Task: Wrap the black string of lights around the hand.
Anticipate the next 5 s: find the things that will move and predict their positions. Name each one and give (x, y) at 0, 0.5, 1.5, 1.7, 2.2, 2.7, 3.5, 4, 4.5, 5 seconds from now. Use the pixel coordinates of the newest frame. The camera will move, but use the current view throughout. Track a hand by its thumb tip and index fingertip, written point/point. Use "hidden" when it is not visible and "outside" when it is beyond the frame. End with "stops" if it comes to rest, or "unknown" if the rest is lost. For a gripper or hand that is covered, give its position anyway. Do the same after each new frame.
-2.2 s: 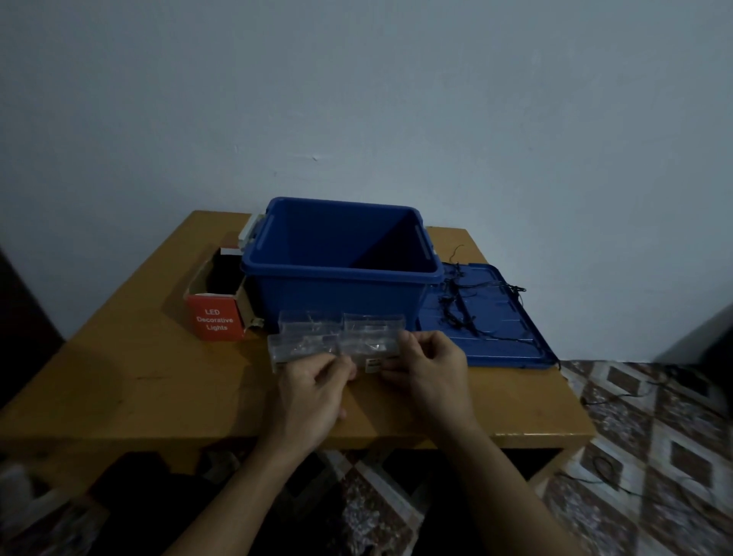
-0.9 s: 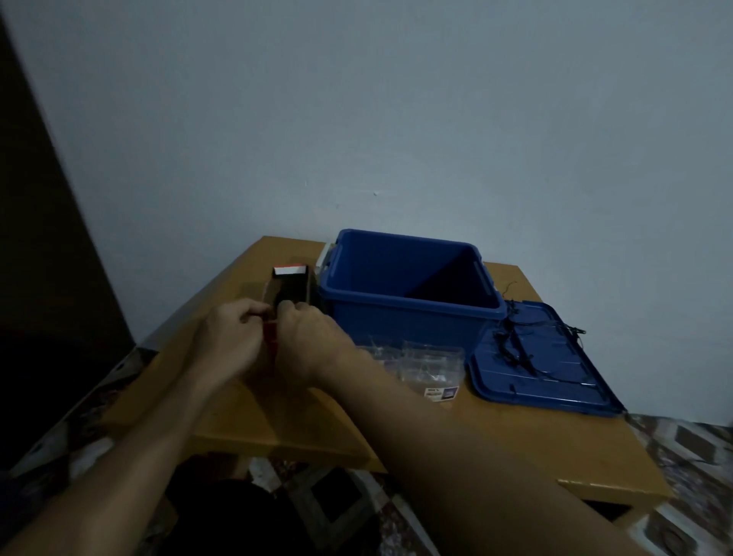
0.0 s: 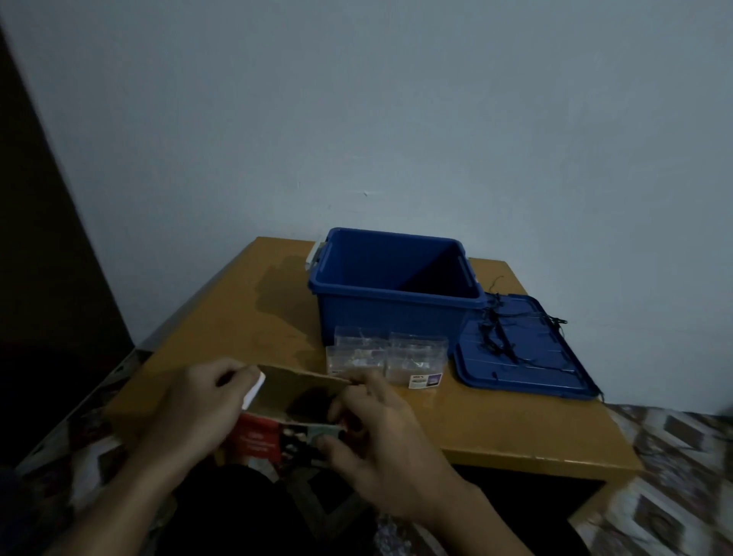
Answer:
red cardboard LED lights box: (292, 420) (396, 395) (401, 382) (409, 389) stops
black string of lights: (497, 337) (497, 337) (497, 337) (497, 337) (522, 347) (548, 318) (481, 302) (486, 310) (490, 332) (484, 326)
left hand: (260, 370)/(267, 391) (353, 356)/(354, 380) (350, 330)/(349, 327) (423, 309)/(428, 301) (508, 360)/(518, 346) (545, 321)/(542, 327) (543, 281)/(572, 312) (588, 247)/(560, 376) (559, 282)/(612, 332) (576, 255)/(511, 411)
right hand: (317, 439)/(327, 424) (425, 405)/(432, 373) (457, 390)/(462, 360) (520, 374)/(517, 364) (551, 364)/(552, 369) (593, 316)/(590, 326) (602, 223)/(593, 257) (681, 177)/(670, 238) (643, 194)/(626, 247) (586, 211)/(574, 257)

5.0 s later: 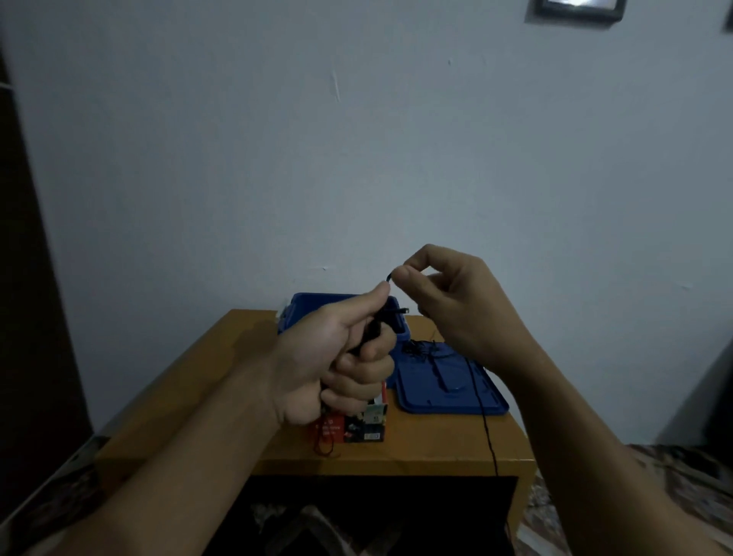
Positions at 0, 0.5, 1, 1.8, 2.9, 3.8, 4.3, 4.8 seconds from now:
black string of lights: (370, 331) (360, 320) (346, 304) (304, 313) (356, 350) (366, 339) (357, 319) (337, 311)
left hand: (387, 285)/(361, 352) (377, 287)/(402, 270) (352, 257)/(378, 296) (319, 290)/(339, 282) (370, 290)/(364, 374) (377, 318)/(411, 316) (343, 293)/(408, 293) (338, 303)/(379, 281)
right hand: (400, 267)/(405, 290) (376, 347)/(382, 386) (358, 366)/(370, 408) (356, 371)/(368, 406) (396, 299)/(404, 324) (384, 339)/(368, 354) (352, 368)/(351, 397) (358, 382)/(369, 412)

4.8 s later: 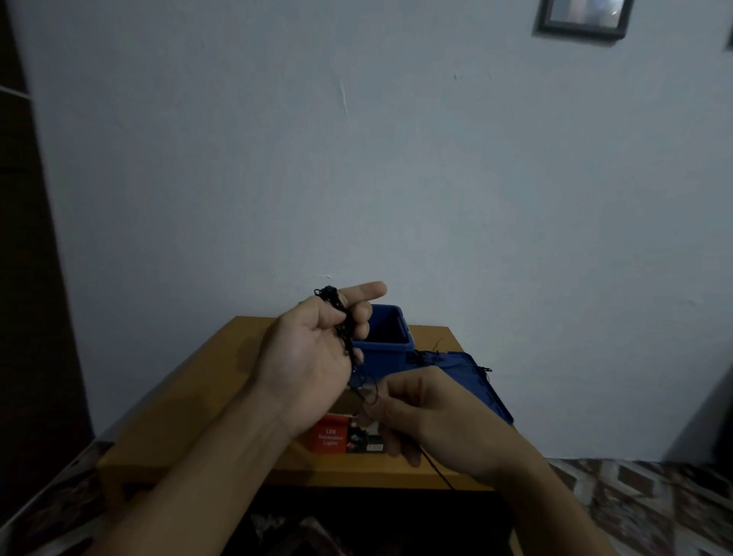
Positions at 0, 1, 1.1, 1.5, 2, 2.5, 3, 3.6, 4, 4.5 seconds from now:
black string of lights: (342, 322) (372, 361) (370, 360) (367, 359) (364, 353) (365, 342) (351, 330) (349, 347) (367, 368) (373, 368)
left hand: (344, 314)/(385, 293) (372, 280)/(402, 387) (370, 287)/(384, 394) (380, 293)/(366, 385) (365, 289)/(393, 339) (363, 290)/(387, 314) (336, 275)/(373, 303) (347, 290)/(377, 328) (365, 294)/(407, 388) (386, 301)/(356, 391)
right hand: (363, 394)/(373, 424) (394, 312)/(400, 338) (394, 312)/(399, 338) (391, 315)/(396, 340) (381, 377)/(380, 404) (373, 402)/(370, 419) (372, 408)/(370, 431) (402, 352)/(435, 389) (417, 320)/(432, 346) (416, 316)/(412, 337)

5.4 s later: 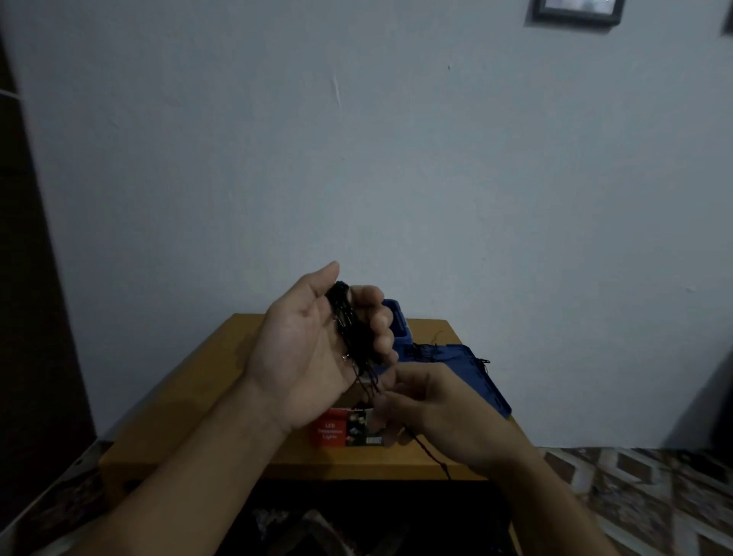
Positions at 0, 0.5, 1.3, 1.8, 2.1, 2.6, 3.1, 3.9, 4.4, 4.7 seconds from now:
black string of lights: (352, 326) (338, 318) (320, 306) (358, 349) (366, 357) (370, 352) (361, 335) (332, 306) (322, 306) (341, 322)
left hand: (345, 266)/(388, 302) (347, 281)/(371, 275) (334, 291)/(360, 299) (369, 282)/(412, 366) (376, 287)/(393, 397) (380, 287)/(359, 375) (354, 265)/(418, 311) (303, 249)/(353, 253) (303, 253)/(335, 256) (329, 268)/(365, 313)
right hand: (376, 396)/(374, 410) (374, 397)/(359, 413) (388, 365)/(403, 399) (405, 316)/(411, 343) (403, 317)/(404, 341) (400, 329)/(391, 342) (385, 376)/(378, 391) (374, 383)/(379, 418) (384, 375)/(399, 419) (403, 346)/(434, 388)

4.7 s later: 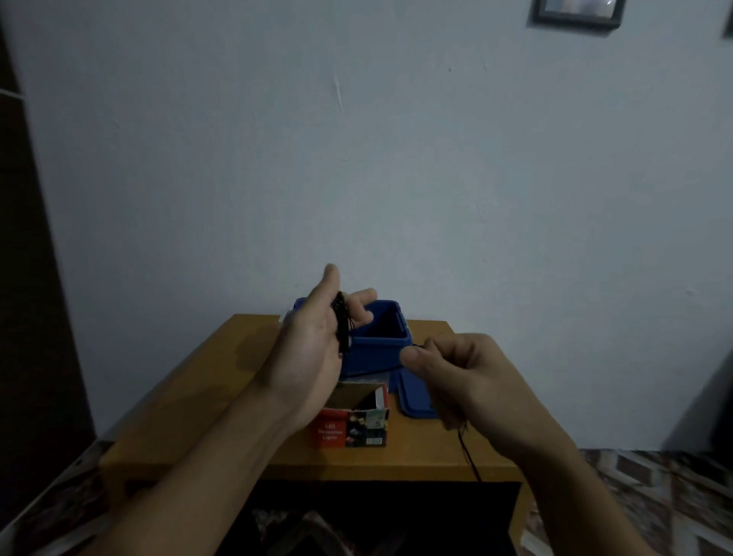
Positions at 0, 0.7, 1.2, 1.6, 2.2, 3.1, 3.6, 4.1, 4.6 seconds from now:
black string of lights: (342, 323) (369, 355) (361, 342) (333, 310) (343, 314) (371, 337) (374, 357) (375, 365) (352, 334)
left hand: (331, 269)/(366, 314) (383, 289)/(380, 388) (363, 277)/(364, 363) (323, 255)/(343, 322) (305, 245)/(380, 269) (353, 270)/(398, 286) (336, 292)/(386, 323) (382, 290)/(370, 386) (347, 269)/(378, 351)
right hand: (404, 347)/(435, 389) (412, 315)/(410, 338) (396, 333)/(389, 349) (393, 353)/(385, 377) (388, 375)/(376, 399) (389, 364)/(389, 399) (403, 333)/(405, 371) (409, 314)/(415, 342) (394, 345)/(390, 368)

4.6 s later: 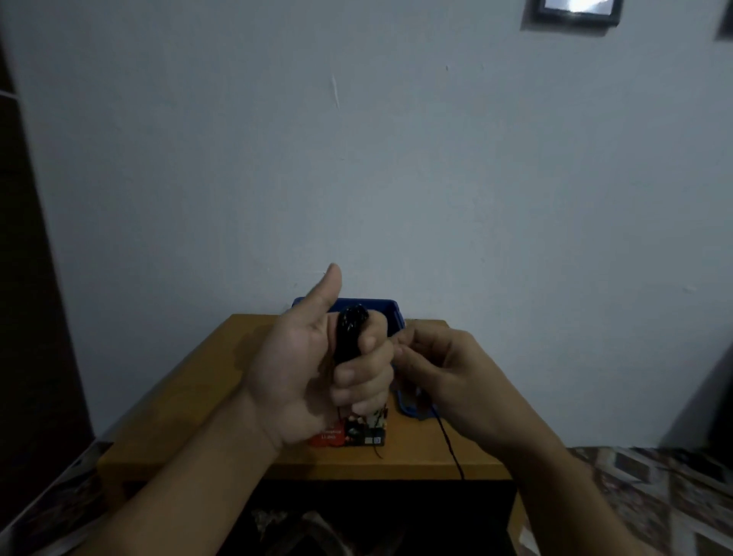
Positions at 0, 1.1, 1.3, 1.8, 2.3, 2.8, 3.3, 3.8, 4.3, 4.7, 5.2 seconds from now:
black string of lights: (349, 334) (348, 315) (344, 321) (348, 317) (370, 347) (374, 367) (339, 321) (344, 312) (326, 307) (344, 327) (367, 354)
left hand: (345, 268)/(376, 350) (341, 257)/(383, 255) (362, 284)/(373, 262) (311, 250)/(368, 259) (357, 274)/(416, 322) (383, 290)/(383, 400) (330, 259)/(338, 346) (303, 246)/(382, 271) (296, 252)/(355, 264) (328, 271)/(372, 290) (359, 298)/(404, 358)
right hand: (392, 344)/(388, 367) (375, 380)/(375, 405) (376, 375)/(372, 402) (390, 353)/(395, 393) (410, 321)/(412, 343) (410, 313)/(406, 335) (387, 354)/(379, 374) (379, 386)/(377, 405) (376, 397)/(374, 421) (384, 372)/(387, 400) (412, 322)/(422, 361)

